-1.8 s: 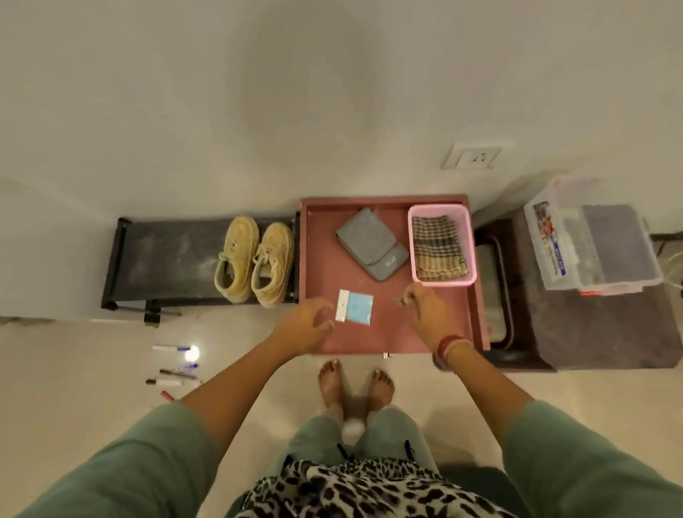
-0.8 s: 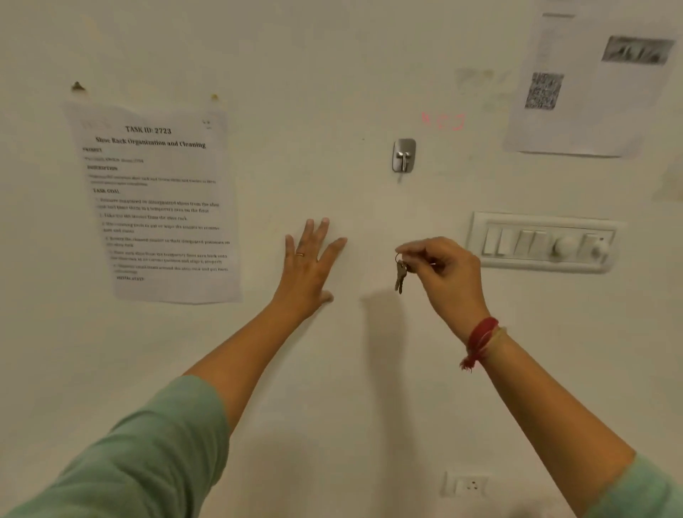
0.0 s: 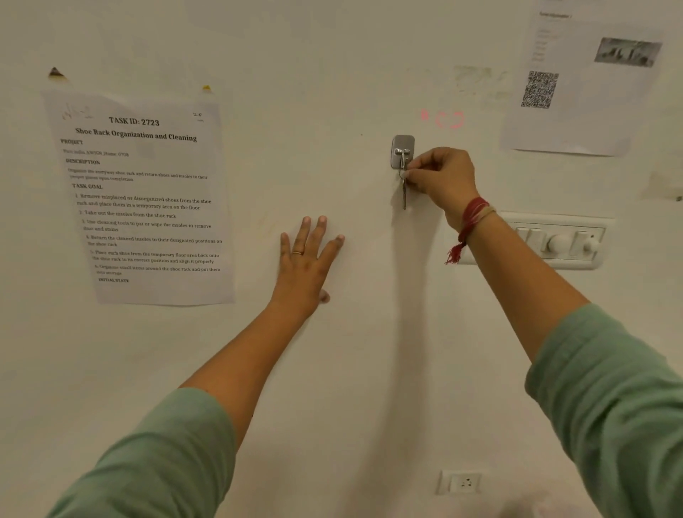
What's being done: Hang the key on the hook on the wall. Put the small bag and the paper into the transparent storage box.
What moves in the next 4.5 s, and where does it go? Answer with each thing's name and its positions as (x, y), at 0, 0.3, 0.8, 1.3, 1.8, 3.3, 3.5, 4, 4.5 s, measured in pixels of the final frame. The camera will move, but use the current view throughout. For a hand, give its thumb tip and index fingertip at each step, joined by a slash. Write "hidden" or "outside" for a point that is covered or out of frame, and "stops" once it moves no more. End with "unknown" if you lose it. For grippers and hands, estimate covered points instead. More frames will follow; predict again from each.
left hand: (327, 295)/(334, 231) (325, 302)/(335, 236) (348, 427)/(338, 390) outside outside outside outside outside outside
right hand: (405, 176)/(410, 170) (428, 190)/(434, 189) (423, 450)/(426, 448) outside outside outside outside outside outside

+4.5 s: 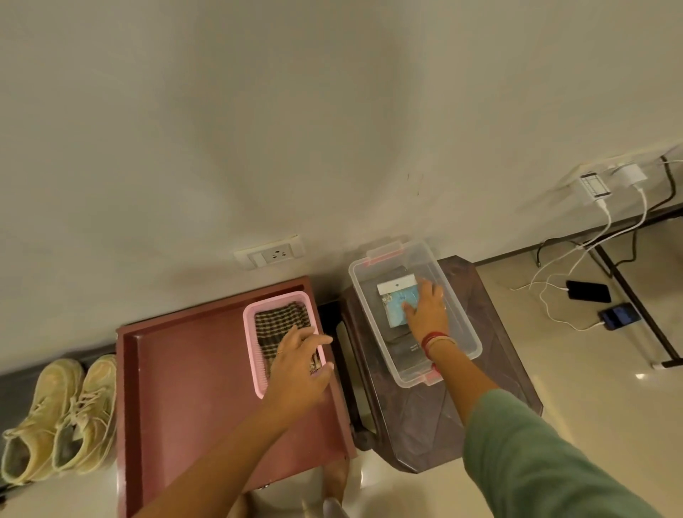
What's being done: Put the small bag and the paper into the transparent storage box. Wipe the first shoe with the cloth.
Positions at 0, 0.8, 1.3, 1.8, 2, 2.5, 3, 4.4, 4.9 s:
checkered cloth: (282, 331) (282, 331) (290, 334) (214, 442) (254, 471) (249, 465) (228, 457) (192, 484) outside
yellow sneaker: (87, 414) (87, 414) (87, 414) (87, 414) (87, 414) (87, 414) (87, 414) outside outside
left hand: (329, 362)/(330, 336) (226, 403)/(221, 378) (211, 450)/(195, 402) (204, 458)/(181, 433) (193, 483)/(173, 464) outside (105, 475)/(58, 455) outside outside
right hand: (407, 305)/(416, 282) (274, 365)/(272, 364) (273, 340)/(274, 329) (210, 463)/(195, 451) (240, 477)/(229, 473) (199, 487)/(200, 451) (182, 468)/(177, 441) (203, 490)/(173, 484) outside

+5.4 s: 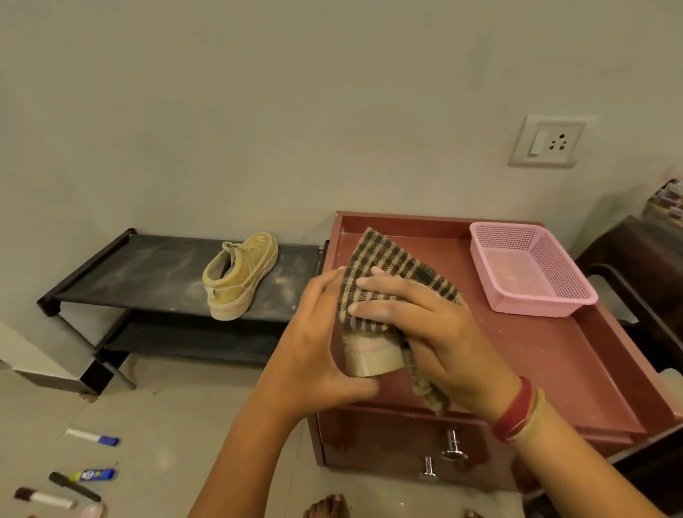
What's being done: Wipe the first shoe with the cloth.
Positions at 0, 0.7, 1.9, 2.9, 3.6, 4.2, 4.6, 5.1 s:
checkered cloth: (395, 294) (392, 294) (384, 292) (338, 304) (347, 317) (420, 304) (372, 310) (392, 328)
yellow sneaker: (371, 336) (376, 329) (363, 326) (318, 309) (327, 312) (330, 307) (336, 320) (342, 319)
left hand: (381, 374)/(362, 270) (382, 379)/(358, 267) (365, 363)/(347, 259) (329, 351)/(301, 271) (334, 357)/(316, 270) (329, 358)/(296, 271) (337, 369)/(323, 286) (332, 376)/(328, 287)
right hand: (404, 310)/(359, 298) (407, 289)/(365, 271) (384, 318)/(348, 309) (326, 323)/(305, 292) (339, 324)/(318, 295) (438, 255)/(424, 250) (349, 327)/(322, 294) (378, 302)/(362, 281)

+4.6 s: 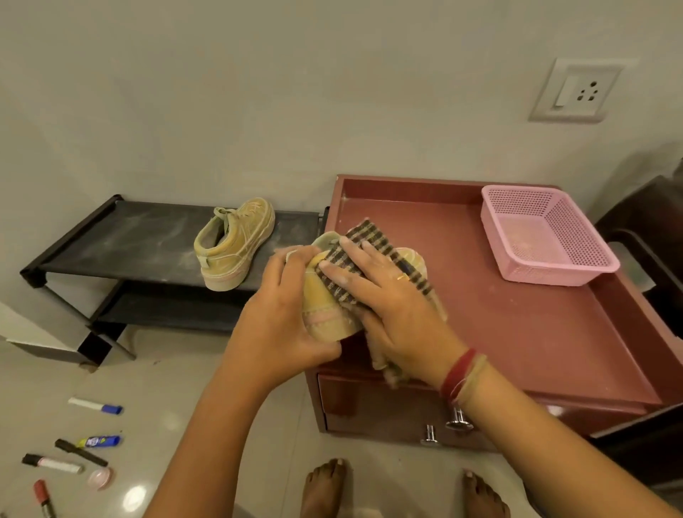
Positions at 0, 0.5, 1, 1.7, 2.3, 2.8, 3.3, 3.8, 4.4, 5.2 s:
checkered cloth: (379, 280) (400, 299) (397, 305) (485, 260) (382, 297) (401, 297) (398, 302) (450, 289) (430, 306) (419, 323)
yellow sneaker: (339, 290) (346, 290) (347, 292) (366, 294) (364, 283) (355, 289) (357, 290) (368, 287) (361, 286) (370, 285)
left hand: (340, 343)/(325, 253) (335, 350)/(330, 255) (335, 352)/(332, 258) (340, 357)/(345, 263) (344, 339)/(338, 245) (333, 344)/(335, 251) (335, 344)/(337, 254) (338, 341)/(335, 251) (343, 339)/(334, 248) (346, 341)/(341, 251)
right hand: (354, 298)/(323, 263) (385, 272)/(368, 248) (380, 275)/(361, 248) (492, 211)/(481, 191) (367, 321)/(343, 275) (395, 282)/(380, 239) (390, 288)/(369, 252) (449, 262)/(437, 231) (427, 306)/(400, 269) (422, 329)/(390, 292)

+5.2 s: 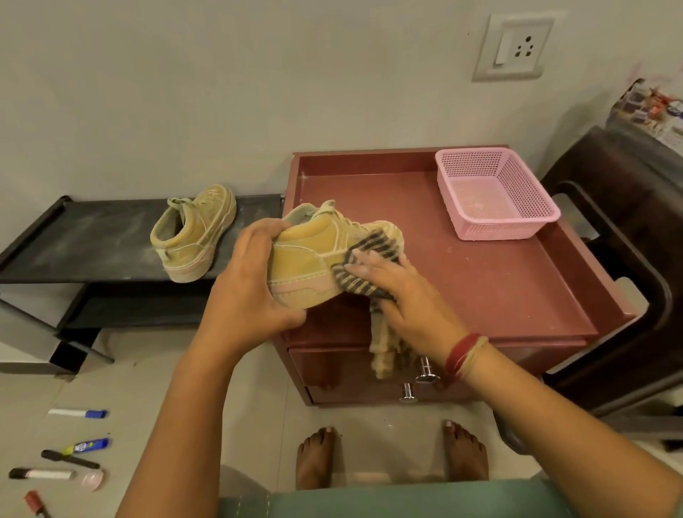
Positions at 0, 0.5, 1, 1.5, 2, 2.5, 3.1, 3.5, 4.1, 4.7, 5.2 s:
checkered cloth: (376, 288) (383, 273) (378, 273) (416, 291) (379, 263) (393, 286) (407, 270) (387, 279) (390, 290) (436, 288) (418, 294)
yellow sneaker: (323, 256) (326, 263) (330, 265) (340, 268) (336, 270) (338, 275) (338, 273) (333, 278) (338, 278) (354, 264) (346, 262)
left hand: (305, 312)/(291, 227) (302, 323)/(298, 234) (305, 324)/(308, 238) (310, 319)/(317, 244) (328, 320)/(325, 260) (330, 293)/(322, 263) (336, 294)/(321, 268) (327, 299)/(319, 272) (325, 298)/(320, 271) (304, 276)/(332, 249) (308, 299)/(331, 237)
right hand: (380, 293)/(346, 262) (374, 262)/(354, 236) (367, 278)/(341, 251) (404, 260)/(385, 238) (375, 260)/(355, 229) (388, 254)/(372, 226) (409, 234)/(399, 215) (379, 253)/(368, 229) (394, 259)/(372, 230) (442, 242)/(426, 218) (419, 288)/(379, 261)

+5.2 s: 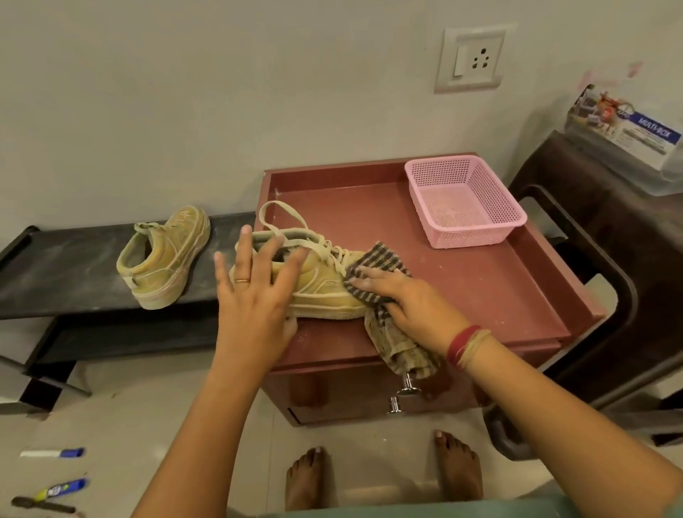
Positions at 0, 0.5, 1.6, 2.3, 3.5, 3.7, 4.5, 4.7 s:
checkered cloth: (390, 308) (398, 311) (441, 312) (423, 328) (408, 286) (422, 284) (428, 301) (406, 299)
left hand: (279, 320)/(297, 255) (301, 320)/(286, 277) (305, 290)/(292, 273) (306, 292)/(295, 278) (282, 268)/(256, 231) (283, 266)/(246, 222) (284, 265)/(239, 229) (284, 267)/(246, 247)
right hand: (390, 301)/(349, 276) (401, 290)/(370, 261) (417, 299)/(389, 272) (412, 318)/(386, 279) (387, 291)/(357, 270) (393, 279)/(372, 258) (412, 265)/(398, 246) (377, 290)/(360, 260)

